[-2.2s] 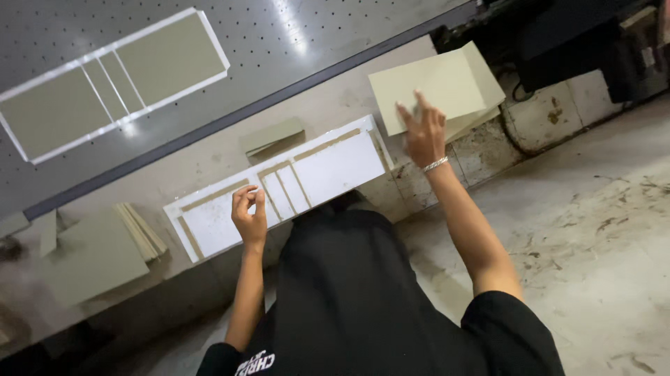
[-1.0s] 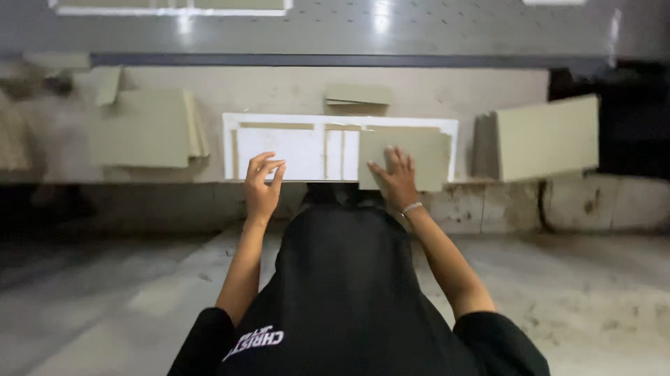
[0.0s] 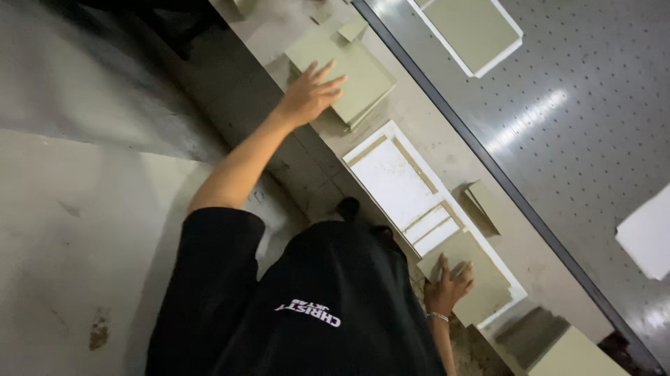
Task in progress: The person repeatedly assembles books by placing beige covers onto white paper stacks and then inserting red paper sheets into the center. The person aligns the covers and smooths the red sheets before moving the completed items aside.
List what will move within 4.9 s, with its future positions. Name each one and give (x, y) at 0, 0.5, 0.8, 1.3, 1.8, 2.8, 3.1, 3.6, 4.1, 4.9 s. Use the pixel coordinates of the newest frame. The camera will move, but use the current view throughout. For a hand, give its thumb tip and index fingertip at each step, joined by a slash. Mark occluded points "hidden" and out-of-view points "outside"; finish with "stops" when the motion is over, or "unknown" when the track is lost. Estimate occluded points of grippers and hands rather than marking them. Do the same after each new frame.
large beige cover board: (340, 71) (400, 154) (387, 179) (394, 184) stops
narrow beige spine strip: (485, 206) (485, 206) (485, 206) (485, 206) (485, 206) (458, 239) (445, 233) stops
narrow beige spine strip: hidden hidden hidden hidden hidden (493, 204) (493, 205) (505, 192) (436, 221) (432, 221)
left hand: (328, 98)/(337, 93) (398, 190)/(410, 190) (379, 211)/(392, 212) (383, 218)/(400, 220) (437, 214)/(444, 202) (469, 200)/(477, 191) (471, 195)/(481, 190) (477, 205)/(489, 186) (420, 241)/(435, 224) (418, 230)/(436, 219)
right hand: (430, 281)/(443, 254) (427, 272)/(449, 250) (432, 277)/(449, 251) (427, 279)/(449, 253) (478, 220)/(506, 207) (441, 249)/(461, 242) (422, 242)/(446, 236) (420, 239)/(442, 231) (420, 240)/(440, 230) (436, 235)/(447, 230)

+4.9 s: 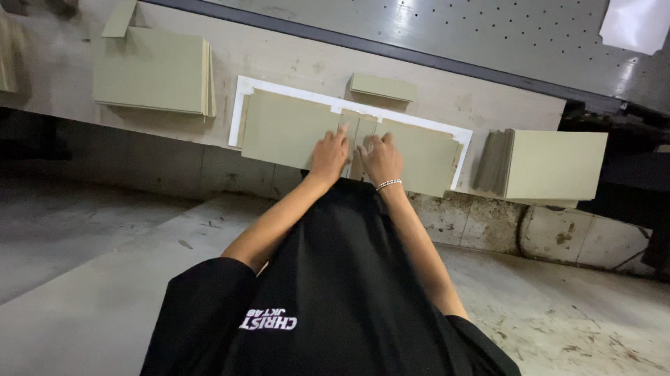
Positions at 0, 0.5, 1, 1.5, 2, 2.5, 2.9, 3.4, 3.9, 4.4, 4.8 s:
red paper sheet with white back: (634, 25) (634, 25) (634, 25) (634, 25) (634, 25) (634, 25) outside outside (561, 79) (376, 148) (374, 149)
left hand: (340, 158)/(347, 137) (348, 158)/(353, 126) (329, 153)/(328, 126) (346, 159)/(349, 130) (342, 133)/(347, 118) (313, 154)/(309, 157) (308, 156)/(311, 159) (389, 50)/(386, 43) (306, 56)/(299, 45) (242, 118)/(248, 106) (242, 116)/(249, 101)
right hand: (359, 150)/(366, 138) (357, 156)/(364, 121) (377, 164)/(397, 132) (370, 157)/(385, 128) (394, 133)/(413, 111) (460, 37)/(493, 6) outside outside outside (451, 169)/(461, 154) (447, 166)/(454, 154)

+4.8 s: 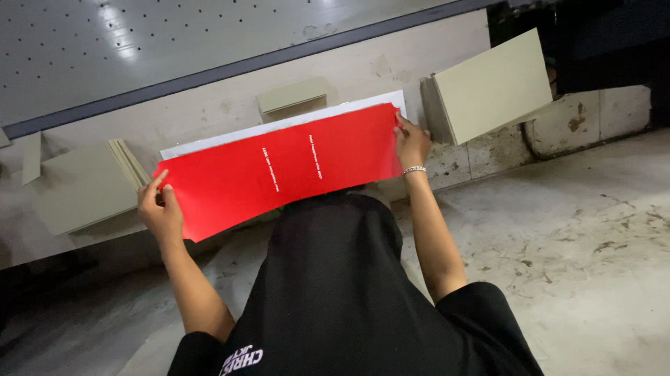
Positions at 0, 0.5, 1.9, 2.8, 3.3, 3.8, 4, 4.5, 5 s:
left hand: (168, 188)/(167, 172) (170, 188)/(170, 172) (176, 180)/(172, 161) (179, 179)/(177, 163) (278, 166)/(259, 143) (218, 164)/(194, 146) stops
right hand: (395, 128)/(396, 113) (395, 128)/(394, 111) (396, 126)/(396, 111) (393, 125)/(394, 112) (396, 126)/(397, 112) (240, 174)/(235, 150) (299, 140)/(307, 117) (229, 176)/(220, 154) (350, 131)/(373, 100)

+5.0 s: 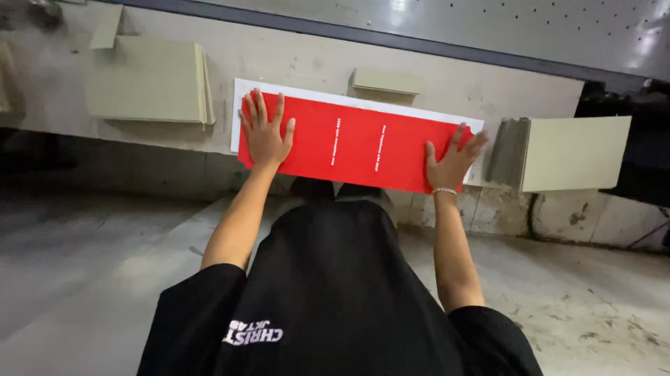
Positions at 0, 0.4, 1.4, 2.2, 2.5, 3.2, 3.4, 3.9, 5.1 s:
large beige cover board: hidden hidden (466, 84) outside outside outside outside outside hidden
large beige cover board: hidden hidden (287, 64) outside outside outside outside outside hidden
narrow beige spine strip: hidden hidden (391, 76) outside outside outside outside outside hidden
narrow beige spine strip: hidden hidden (367, 73) outside outside outside outside outside hidden
red paper sheet with white back: (358, 144) (356, 142) (377, 41) outside outside outside outside outside hidden
large beige cover board: (575, 154) (575, 154) (575, 154) (575, 154) (575, 154) (575, 154) (575, 154) (579, 145) (466, 153)
left hand: (292, 118)/(281, 92) (338, 177)/(353, 164) (238, 45)/outside (302, 128)/(293, 139) (312, 125)/(310, 132) (361, 130)/(360, 136) (358, 130)/(357, 135) (371, 128)/(370, 133) (418, 154)/(420, 155)
right hand: (425, 140)/(463, 120) (374, 180)/(362, 154) (518, 87)/(531, 82) (421, 157)/(418, 167) (513, 176)/(521, 177) (525, 186)/(569, 159) (529, 193)/(579, 159) (533, 176)/(557, 145) (529, 145)/(554, 134)

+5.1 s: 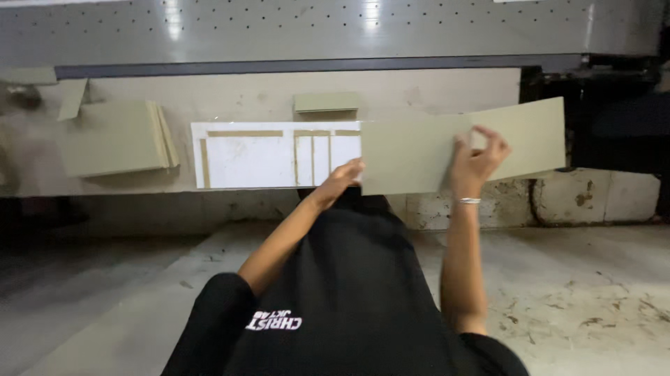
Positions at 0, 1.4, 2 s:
large beige cover board: (416, 156) (375, 164) (376, 164)
left hand: (361, 165)/(368, 165) (343, 197)/(350, 165) (189, 175)/(142, 142)
right hand: (461, 140)/(478, 126) (390, 167)/(402, 153) (335, 183)/(341, 151)

